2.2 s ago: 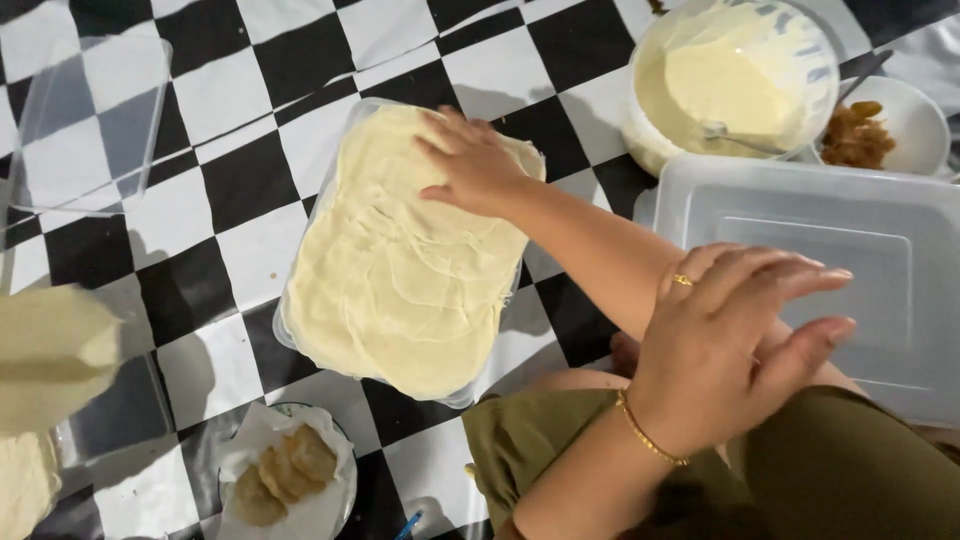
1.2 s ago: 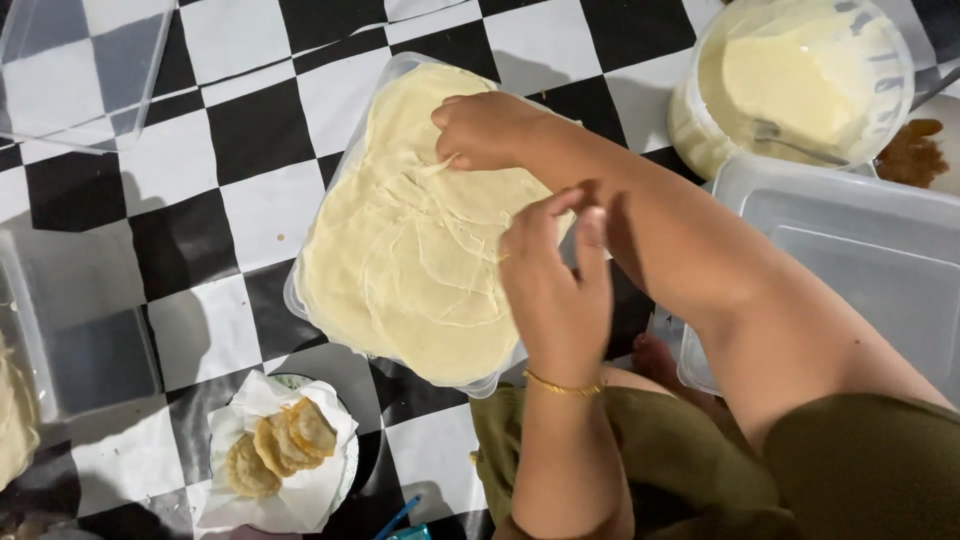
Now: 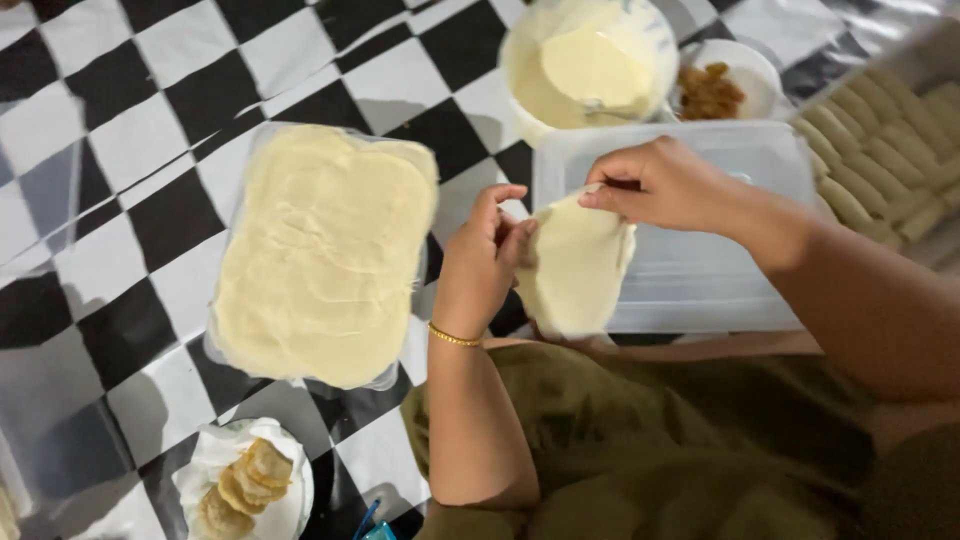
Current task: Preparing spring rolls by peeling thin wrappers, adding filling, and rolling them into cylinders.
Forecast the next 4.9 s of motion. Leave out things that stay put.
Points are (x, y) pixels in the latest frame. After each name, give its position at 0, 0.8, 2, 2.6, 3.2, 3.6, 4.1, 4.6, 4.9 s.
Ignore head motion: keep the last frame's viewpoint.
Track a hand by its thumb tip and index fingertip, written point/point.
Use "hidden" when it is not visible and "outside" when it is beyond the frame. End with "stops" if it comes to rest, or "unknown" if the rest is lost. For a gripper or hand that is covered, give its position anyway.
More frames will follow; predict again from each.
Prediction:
thin pale spring roll wrapper: (578, 266) (661, 236) (655, 243) stops
pinch of shredded orange filling: hidden hidden (709, 74) (671, 248) (673, 260) (677, 260) (682, 252) (667, 251) (654, 255)
left hand: (528, 224)/(519, 198) (620, 293)/(610, 290) (615, 250)/(607, 226) (623, 254)/(621, 236) (653, 277)/(644, 263) (660, 275)/(647, 262) (655, 267)/(646, 258) (633, 263)/(629, 260) (630, 272)/(618, 251)
right hand: (594, 198)/(596, 202) (680, 323)/(671, 310) (716, 82)/(716, 75) (677, 266)/(657, 242) (669, 277)/(677, 264) (682, 270)/(683, 256) (703, 256)/(699, 244) (699, 213)/(686, 185) (669, 268)/(657, 249)

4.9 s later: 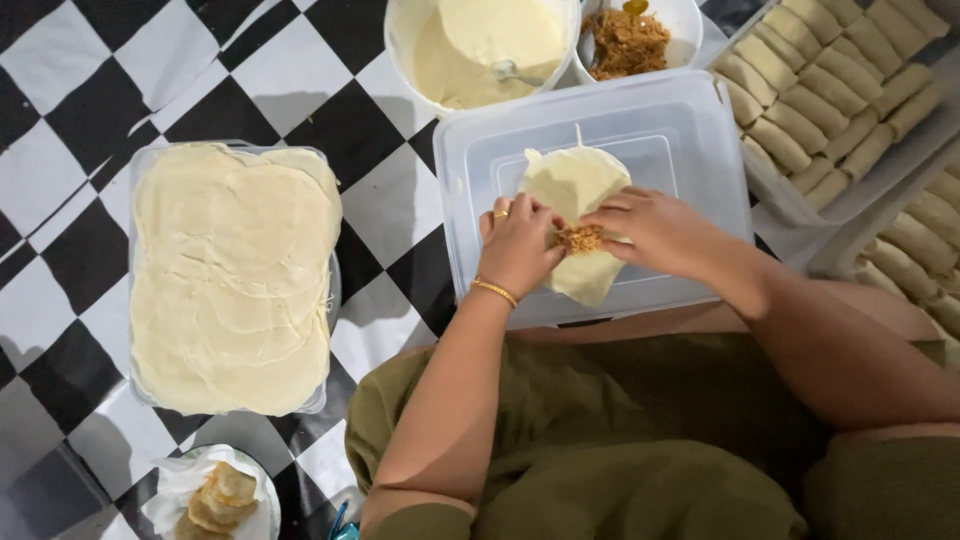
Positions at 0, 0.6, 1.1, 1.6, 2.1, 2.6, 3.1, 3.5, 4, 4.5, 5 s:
metal sauce spoon: (516, 73) (524, 87) (473, 107) (472, 85) (613, 224) (583, 88) (537, 71) stops
left hand: (569, 252)/(557, 231) (554, 244)/(543, 222) (546, 237)/(534, 213) (542, 239)/(530, 215) (526, 233)/(517, 218) (530, 248)/(522, 236) (550, 264)/(543, 262) (565, 291)/(560, 284) (551, 234)/(545, 224) (557, 242)/(551, 242) (529, 262)/(533, 257)
right hand: (606, 246)/(593, 226) (533, 87)/(545, 79) (500, 93)/(508, 96) (519, 93)/(519, 90) (678, 231)/(664, 220) (641, 104)/(641, 96) (609, 178)/(614, 175) (609, 280)/(610, 274) (587, 242)/(582, 234) (577, 268)/(575, 246) (570, 263)/(557, 247)

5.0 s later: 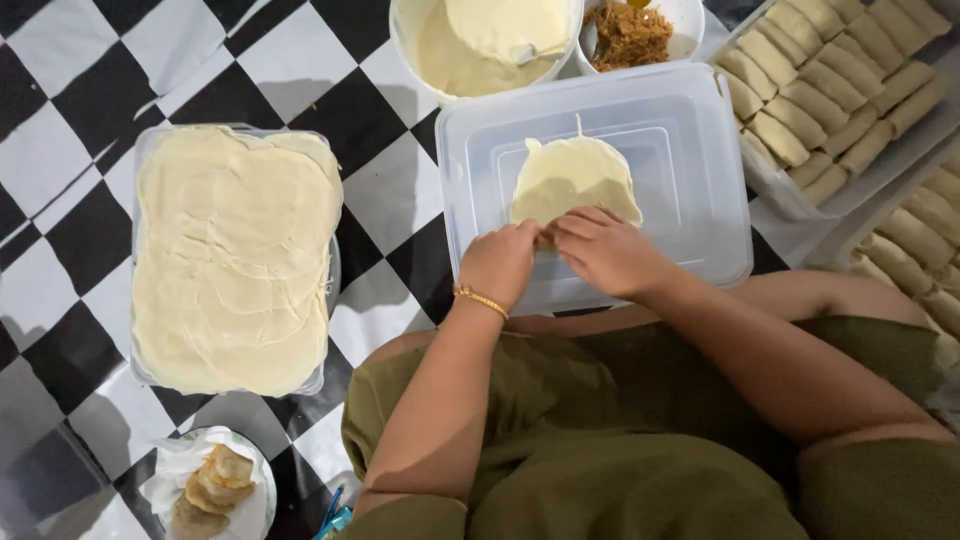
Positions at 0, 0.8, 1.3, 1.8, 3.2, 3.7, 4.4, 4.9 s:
thin pale spring roll wrapper: (576, 192) (564, 191) (559, 194) (559, 191) (565, 190) (566, 174) (573, 166) (571, 144)
left hand: (526, 249)/(530, 244) (571, 264)/(568, 227) (563, 267)/(560, 232) (556, 253)/(559, 235) (561, 237)/(560, 222) (556, 213)/(550, 197) (550, 184)/(544, 167) (544, 170)/(549, 141)
right hand: (566, 249)/(554, 233) (597, 230)/(594, 227) (578, 250)/(580, 226) (577, 254)/(580, 229) (591, 247)/(587, 220) (593, 209)/(588, 194) (602, 177)/(599, 158) (597, 163)/(589, 129)

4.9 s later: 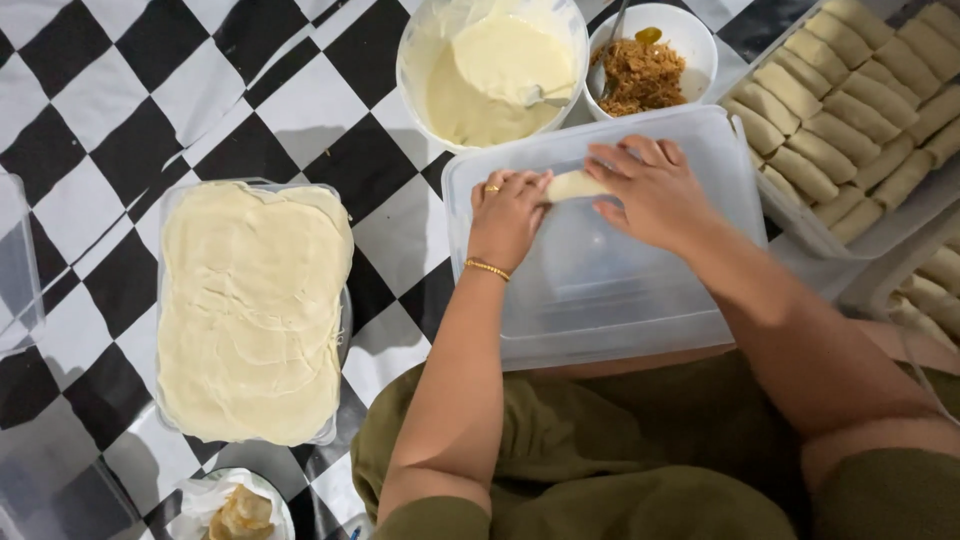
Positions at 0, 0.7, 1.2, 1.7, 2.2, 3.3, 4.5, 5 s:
thin pale spring roll wrapper: (574, 186) (576, 225) (576, 225) (622, 205) (904, 56) hidden hidden hidden
left hand: (550, 209)/(554, 180) (496, 206)/(582, 192) (483, 214)/(575, 183) (501, 233)/(584, 172) (535, 224)/(544, 197) (592, 218)/(582, 178) (464, 219)/(439, 184) (416, 232)/(390, 200)
right hand: (601, 204)/(592, 171) (576, 290)/(572, 180) (577, 292)/(565, 189) (632, 190)/(612, 180) (887, 87)/(909, 52) (557, 49)/(547, 18) (319, 278)/(291, 295) (330, 282)/(309, 276)

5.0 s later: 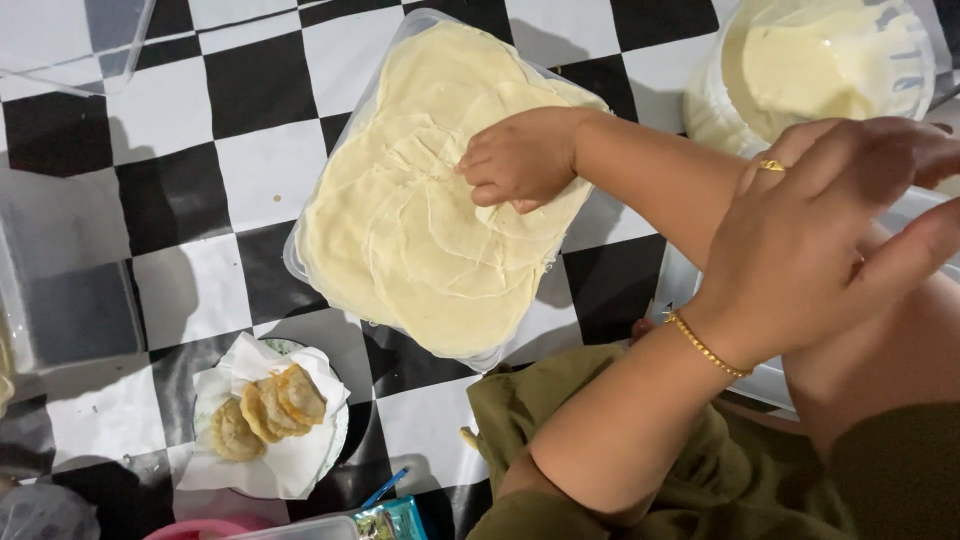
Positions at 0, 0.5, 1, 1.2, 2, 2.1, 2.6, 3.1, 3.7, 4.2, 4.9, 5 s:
thin pale spring roll wrapper: (525, 158) (517, 160) (561, 145) (571, 130) (819, 351) (839, 364) (839, 308) (813, 324) stops
pinch of shredded orange filling: hidden hidden hidden hidden hidden hidden hidden hidden hidden hidden (890, 186) (919, 192)
left hand: (923, 230)/(940, 181) (916, 219)/(928, 174) (790, 182)/(795, 140) (647, 187)/(595, 166) (798, 276)/(801, 272) (841, 300)/(841, 293) (814, 365)/(790, 361) (782, 381)/(759, 351) (808, 310)/(805, 250) (803, 294)/(801, 244) (790, 283)/(785, 250) (782, 282)/(774, 250)
right hand: (516, 206)/(501, 187) (543, 151)/(538, 149) (640, 137)/(600, 130) (640, 137)/(622, 129) (882, 305)/(880, 300) (921, 325)/(911, 318) (866, 385)/(864, 377) (899, 276)/(879, 271) (861, 203)/(837, 203) (853, 222)/(842, 218) (906, 201)/(905, 197) (935, 211)/(934, 203)

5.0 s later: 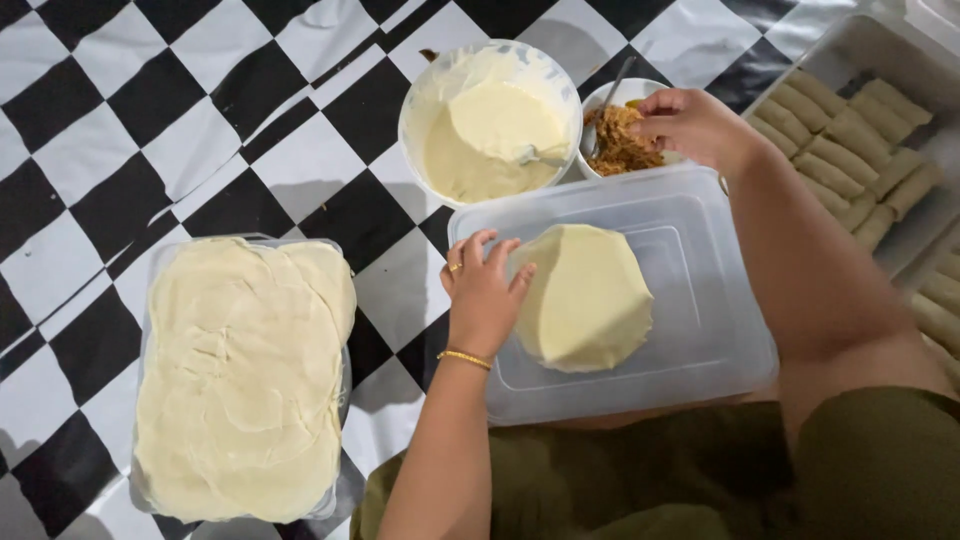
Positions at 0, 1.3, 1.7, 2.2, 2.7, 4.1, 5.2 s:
thin pale spring roll wrapper: (582, 297) (582, 297) (582, 297) (582, 297) (582, 297) (582, 297) (560, 275)
metal sauce spoon: (538, 156) (538, 156) (538, 156) (497, 166) (466, 174) (566, 163) (529, 171)
pinch of shredded orange filling: (627, 120) (601, 313) (573, 319) stops
left hand: (531, 273)/(517, 247) (601, 320)/(591, 306) (562, 320)/(557, 310) (547, 320)/(534, 302) (535, 321)/(511, 299) (519, 325)/(504, 309) (540, 329)/(535, 324)
right hand: (638, 133)/(637, 125) (617, 312)/(613, 292) (675, 177)/(675, 165) (551, 146)/(559, 152) (490, 165)/(493, 166) (618, 179)/(610, 172) (597, 301)/(595, 296)

